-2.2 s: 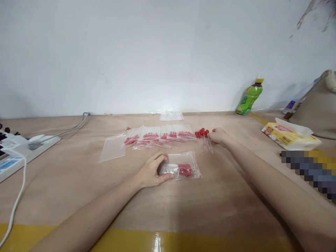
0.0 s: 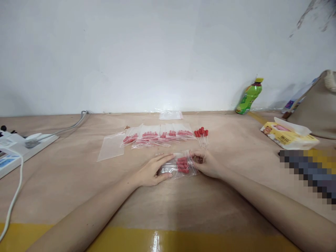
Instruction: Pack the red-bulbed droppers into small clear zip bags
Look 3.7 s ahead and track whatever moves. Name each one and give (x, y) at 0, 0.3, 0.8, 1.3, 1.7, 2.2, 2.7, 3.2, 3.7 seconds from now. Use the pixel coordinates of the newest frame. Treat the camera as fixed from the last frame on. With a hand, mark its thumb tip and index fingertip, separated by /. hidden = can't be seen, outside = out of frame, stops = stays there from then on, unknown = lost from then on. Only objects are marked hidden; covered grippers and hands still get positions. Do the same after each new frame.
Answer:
clear zip bag with droppers: (177, 165) (177, 165) (178, 166) (178, 166) (179, 166) (179, 166) (178, 166) (179, 167) (182, 149)
red-bulbed dropper: hidden hidden (205, 134) (206, 133) (201, 147) (184, 159) (178, 158) hidden hidden
left hand: (172, 175)/(176, 155) (171, 176)/(176, 157) (171, 177)/(176, 158) (171, 177)/(176, 159) (171, 176)/(176, 156) (171, 176)/(175, 154) (171, 176)/(175, 154) (171, 176)/(176, 155) (144, 143)/(145, 137)
right hand: (187, 163)/(185, 162) (188, 164)/(187, 162) (204, 129)/(208, 128) (206, 122)/(207, 124) (206, 141)/(209, 142) (192, 159)/(193, 156) (188, 156)/(187, 158) (186, 155)/(188, 155) (196, 135)/(199, 139)

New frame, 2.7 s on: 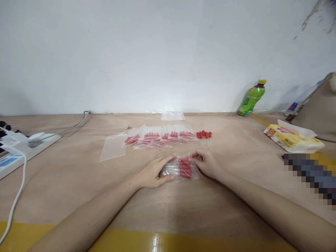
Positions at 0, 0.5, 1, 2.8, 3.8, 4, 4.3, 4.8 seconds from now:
clear zip bag with droppers: (180, 168) (181, 169) (185, 151) (170, 135) stops
clear zip bag: (113, 148) (113, 148) (113, 148) (184, 172) (187, 170) stops
red-bulbed dropper: (211, 138) (211, 138) hidden (218, 144) (200, 155) (198, 163) (193, 166) (189, 169)
left hand: (173, 178)/(177, 156) (173, 178)/(178, 157) (146, 144)/(147, 138) (174, 175)/(182, 172) (180, 181)/(185, 164) (180, 181)/(185, 163) (179, 180)/(186, 162) (178, 180)/(184, 163)
right hand: (190, 158)/(189, 160) (189, 156)/(190, 156) (199, 137)/(201, 141) (219, 133)/(223, 132) (205, 152)/(207, 150) (205, 165)/(205, 160) (203, 169)/(205, 165) (198, 171)/(197, 169)

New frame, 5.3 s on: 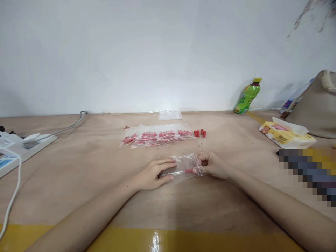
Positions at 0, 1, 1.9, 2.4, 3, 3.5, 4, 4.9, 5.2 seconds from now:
red-bulbed dropper: (204, 137) (205, 137) (199, 159) (190, 167) (187, 170) hidden hidden hidden hidden
red-bulbed dropper: (202, 135) (202, 135) (202, 135) (202, 135) (202, 135) (202, 135) (210, 137) (211, 149) (200, 161)
left hand: (173, 178)/(179, 164) (172, 180)/(180, 169) (175, 182)/(180, 161) (175, 182)/(181, 161) (175, 183)/(180, 162) (175, 182)/(170, 174) (174, 183)/(178, 165) (174, 182)/(179, 162) (175, 182)/(179, 162)
right hand: (195, 173)/(201, 174) (205, 131)/(206, 134) (207, 156)/(207, 154) (201, 168)/(201, 167) (197, 170)/(197, 172) (204, 134)/(208, 133) (209, 133)/(209, 132) (213, 147)/(215, 143) (205, 163)/(204, 159)

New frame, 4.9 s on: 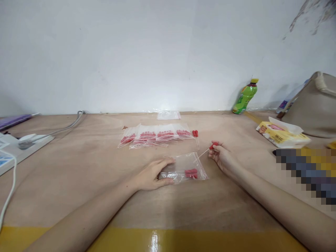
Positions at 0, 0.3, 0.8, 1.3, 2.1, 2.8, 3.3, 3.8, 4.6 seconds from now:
red-bulbed dropper: (209, 148) (198, 160) (185, 165) (184, 167) (183, 167) (183, 169) hidden hidden hidden
red-bulbed dropper: (197, 137) (197, 137) (197, 137) (197, 137) (210, 144) (203, 151) (187, 165) (182, 165) (182, 166)
red-bulbed dropper: (195, 137) (195, 137) (195, 137) (195, 137) (195, 137) (195, 137) (195, 137) (195, 137) (209, 146)
left hand: (173, 182)/(177, 162) (173, 182)/(177, 161) (173, 182)/(177, 162) (174, 182)/(168, 174) (173, 182)/(177, 162) stops
right hand: (212, 147)/(213, 143) (203, 163)/(203, 159) (195, 165)/(195, 168) (198, 134)/(201, 136) (211, 136)/(216, 133) (208, 146)/(212, 145) (196, 161)/(195, 162) (201, 139)/(202, 140) (213, 136)/(217, 137)

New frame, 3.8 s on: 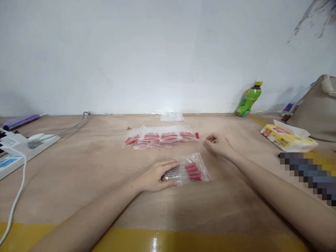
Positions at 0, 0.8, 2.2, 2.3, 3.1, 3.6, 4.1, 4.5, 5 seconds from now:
clear zip bag: (187, 169) (188, 170) (187, 168) (187, 169) (184, 166) (185, 154) stops
red-bulbed dropper: (198, 139) (213, 148) (185, 164) (186, 165) hidden hidden hidden hidden hidden
left hand: (178, 184)/(182, 163) (177, 185)/(182, 165) (177, 184)/(182, 160) (176, 182)/(181, 161) (171, 146)/(178, 138) (162, 137)/(165, 134) (179, 170)/(183, 160) (179, 167)/(183, 159) (189, 163)/(191, 163)
right hand: (204, 141)/(205, 142) (217, 138)/(220, 139) (197, 157)/(197, 153) (198, 158)/(196, 151) (202, 165)/(192, 165) (197, 160)/(191, 158) (197, 162)/(195, 164) (198, 162)/(199, 166) (193, 163)/(194, 163)

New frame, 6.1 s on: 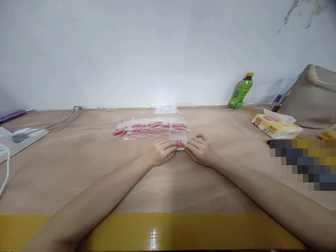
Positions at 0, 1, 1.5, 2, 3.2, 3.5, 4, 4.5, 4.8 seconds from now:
clear zip bag: (178, 141) (179, 142) (179, 141) (186, 144) (205, 128) stops
clear zip bag with droppers: (179, 126) (179, 126) (179, 126) (179, 126) (183, 139) (185, 140) stops
left hand: (178, 150)/(179, 149) (174, 150)/(175, 150) (171, 147)/(168, 150) (171, 139)/(173, 132) (176, 150)/(178, 145) (175, 149)/(176, 150) (188, 149)/(189, 149) (190, 149)/(189, 150) (182, 148)/(182, 149)
right hand: (187, 148)/(187, 150) (188, 147)/(189, 149) (191, 147)/(193, 149) (197, 149)/(195, 152) (193, 145)/(190, 148) (198, 148)/(197, 150) (195, 150)/(195, 151) (195, 149)/(195, 151) (197, 147)/(199, 150)

